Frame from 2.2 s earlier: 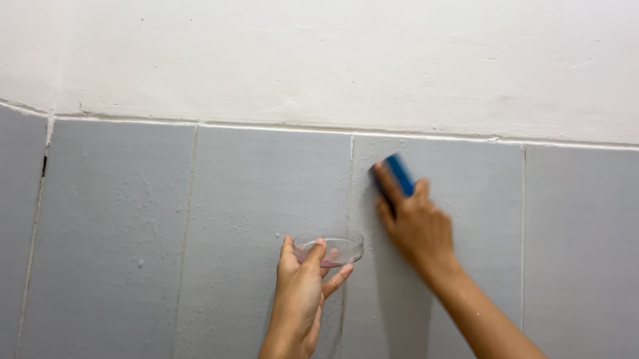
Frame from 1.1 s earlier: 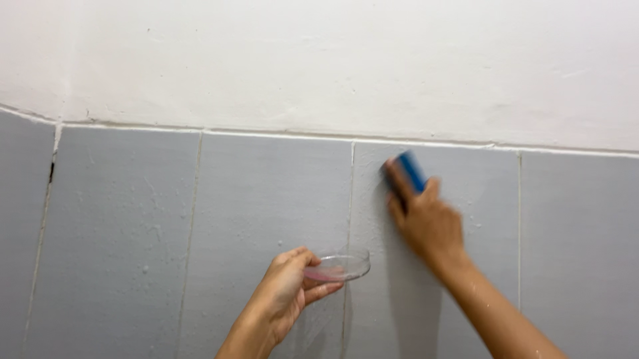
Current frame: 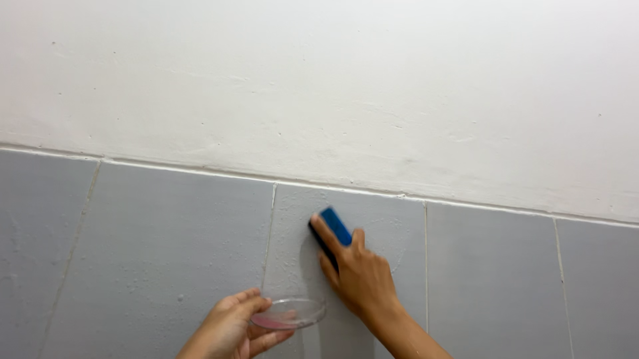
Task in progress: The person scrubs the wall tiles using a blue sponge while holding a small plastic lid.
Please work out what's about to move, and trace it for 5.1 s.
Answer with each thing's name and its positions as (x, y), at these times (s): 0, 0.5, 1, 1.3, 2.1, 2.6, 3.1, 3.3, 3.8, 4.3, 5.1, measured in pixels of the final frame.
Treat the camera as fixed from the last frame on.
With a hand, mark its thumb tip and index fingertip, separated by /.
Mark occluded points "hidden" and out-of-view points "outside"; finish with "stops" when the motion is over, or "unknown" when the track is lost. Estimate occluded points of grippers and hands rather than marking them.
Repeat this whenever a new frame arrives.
blue scrubbing sponge: (330, 232) (364, 237) (382, 256) (417, 265) (340, 315) (339, 296) (331, 281) (329, 342) (292, 348) (278, 344) (294, 327)
clear round plastic lid: (289, 313) (286, 314) (283, 312) (283, 313) (258, 320) (243, 323) (223, 343) (211, 346) (204, 352) outside outside
left hand: (265, 294)/(257, 290) (261, 302)/(251, 299) (264, 304)/(252, 305) (263, 306)/(262, 312) (233, 314)/(226, 316) (217, 317)/(209, 318) (193, 336)/(186, 334) (180, 337)/(174, 337) (171, 349)/(167, 346) (163, 357)/(159, 352) outside
right hand: (321, 256)/(319, 217) (353, 260)/(353, 224) (374, 282)/(373, 246) (405, 286)/(399, 252) (340, 338)/(327, 301) (330, 321)/(330, 282) (318, 313)/(320, 273) outside/(304, 329) outside/(270, 328) outside/(259, 331) (282, 354)/(283, 313)

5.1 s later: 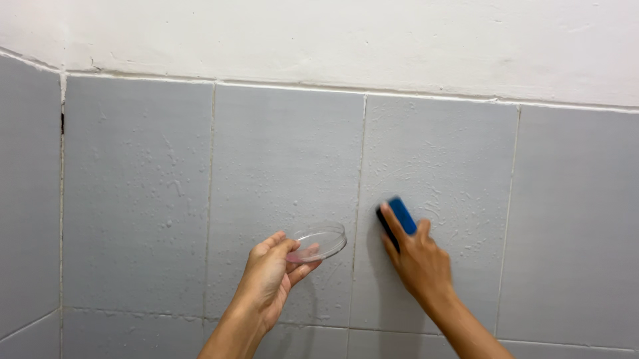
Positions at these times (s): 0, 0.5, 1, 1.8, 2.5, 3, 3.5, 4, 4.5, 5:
blue scrubbing sponge: (397, 220) (404, 257) (404, 281) (425, 263) (497, 321) (514, 338) outside outside outside outside
clear round plastic lid: (316, 243) (317, 259) (311, 275) (347, 304) (383, 301) (402, 311) (429, 329) (426, 351) (399, 357) outside
left hand: (293, 241)/(279, 238) (294, 255)/(280, 251) (286, 272)/(272, 267) (324, 300)/(308, 292) (366, 296)/(348, 290) (384, 309)/(364, 296) (414, 323)/(390, 313) (406, 342)/(387, 335) (379, 351)/(362, 341) outside/(327, 358)
right hand: (387, 240)/(387, 208) (402, 274)/(388, 248) (399, 302)/(384, 270) (415, 287)/(417, 250) (493, 342)/(481, 310) (503, 352)/(498, 319) outside/(526, 346) outside/(541, 337) outside outside/(411, 354)

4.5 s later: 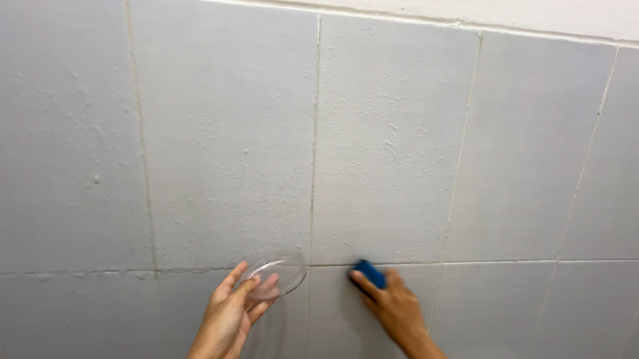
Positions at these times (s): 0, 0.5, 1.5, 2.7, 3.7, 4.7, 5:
blue scrubbing sponge: (368, 278) (306, 278) (392, 214) (390, 19) outside outside (395, 65)
clear round plastic lid: (276, 276) (241, 299) (300, 287) (305, 147) (302, 89) (304, 93) (310, 88)
left hand: (252, 276)/(243, 268) (218, 300)/(205, 291) (274, 279)/(269, 268) (281, 125)/(273, 122) (276, 74)/(268, 80) (285, 81)/(267, 80) (290, 77)/(278, 79)
right hand: (364, 295)/(357, 271) (305, 296)/(293, 270) (378, 230)/(384, 196) (373, 39)/outside (387, 22)/outside (410, 13)/outside (380, 85)/(385, 44)

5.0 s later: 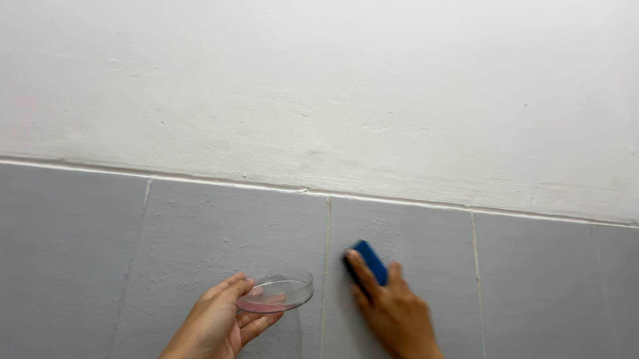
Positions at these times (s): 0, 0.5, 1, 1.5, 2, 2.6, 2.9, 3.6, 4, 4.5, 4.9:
blue scrubbing sponge: (365, 265) (385, 258) (380, 239) (369, 231) (396, 261) (433, 275) (435, 251) (448, 327) (409, 331) (405, 319) (426, 289)
clear round plastic lid: (275, 292) (297, 294) (310, 299) (316, 303) (323, 304) (333, 312) (333, 301) (317, 336) (322, 347) (330, 348) (306, 357)
left hand: (248, 283)/(243, 281) (270, 284)/(264, 280) (284, 289)/(275, 284) (287, 289)/(282, 284) (294, 288)/(286, 283) (306, 294)/(300, 292) (305, 289)/(304, 291) (290, 322)/(288, 325) (297, 330)/(287, 329) (301, 329)/(294, 327) (280, 340)/(272, 339)
right hand: (353, 287)/(351, 246) (374, 276)/(376, 241) (369, 257)/(375, 221) (361, 253)/(363, 215) (385, 278)/(388, 241) (419, 292)/(423, 254) (420, 270)/(432, 236) (432, 341)/(442, 301) (395, 351)/(403, 308) (402, 333)/(411, 293) (405, 306)/(421, 272)

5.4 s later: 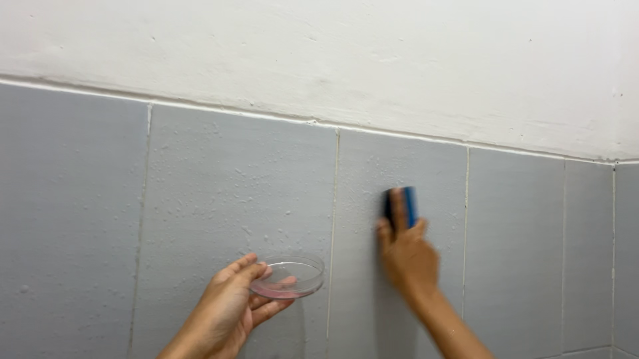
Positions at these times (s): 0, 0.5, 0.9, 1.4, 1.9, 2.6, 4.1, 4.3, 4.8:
blue scrubbing sponge: (400, 211) (393, 210) (389, 238) (375, 280) (368, 295) (400, 275) (466, 283) (434, 341) (436, 357)
clear round plastic lid: (287, 276) (264, 268) (263, 283) (257, 299) (263, 309) (308, 327) (350, 335) (350, 341) (334, 358)
left hand: (259, 262)/(250, 262) (237, 260)/(224, 256) (236, 268)/(224, 269) (227, 289)/(219, 289) (235, 298)/(225, 295) (282, 319)/(270, 316) (328, 324)/(315, 320) (330, 330)/(314, 325) (310, 342)/(302, 339)
right hand: (378, 230)/(393, 198) (376, 227)/(393, 194) (374, 254)/(382, 218) (363, 300)/(362, 261) (356, 316)/(354, 279) (382, 293)/(398, 258) (442, 292)/(466, 264) (418, 353)/(431, 316) outside/(436, 334)

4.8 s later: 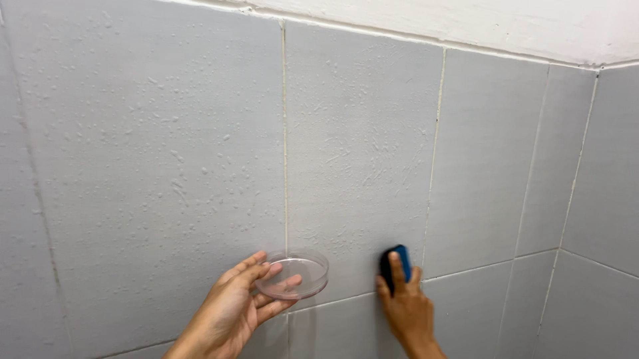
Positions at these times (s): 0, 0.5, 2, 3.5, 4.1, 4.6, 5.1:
blue scrubbing sponge: (395, 268) (394, 275) (362, 302) (334, 313) (408, 323) (448, 345) (473, 218)
clear round plastic lid: (292, 275) (272, 291) (288, 321) (272, 349) outside (426, 356) (390, 300)
left hand: (264, 261)/(258, 259) (240, 278)/(237, 274) (261, 314)/(252, 306) (241, 338)/(238, 328) (321, 348)/(318, 337) (394, 325)/(389, 313) (357, 279)/(353, 274)
right hand: (381, 277)/(397, 248) (379, 284)/(399, 253) (349, 320)/(360, 284) (339, 335)/(323, 301) (405, 336)/(399, 292) outside/(436, 329) (472, 217)/(466, 199)

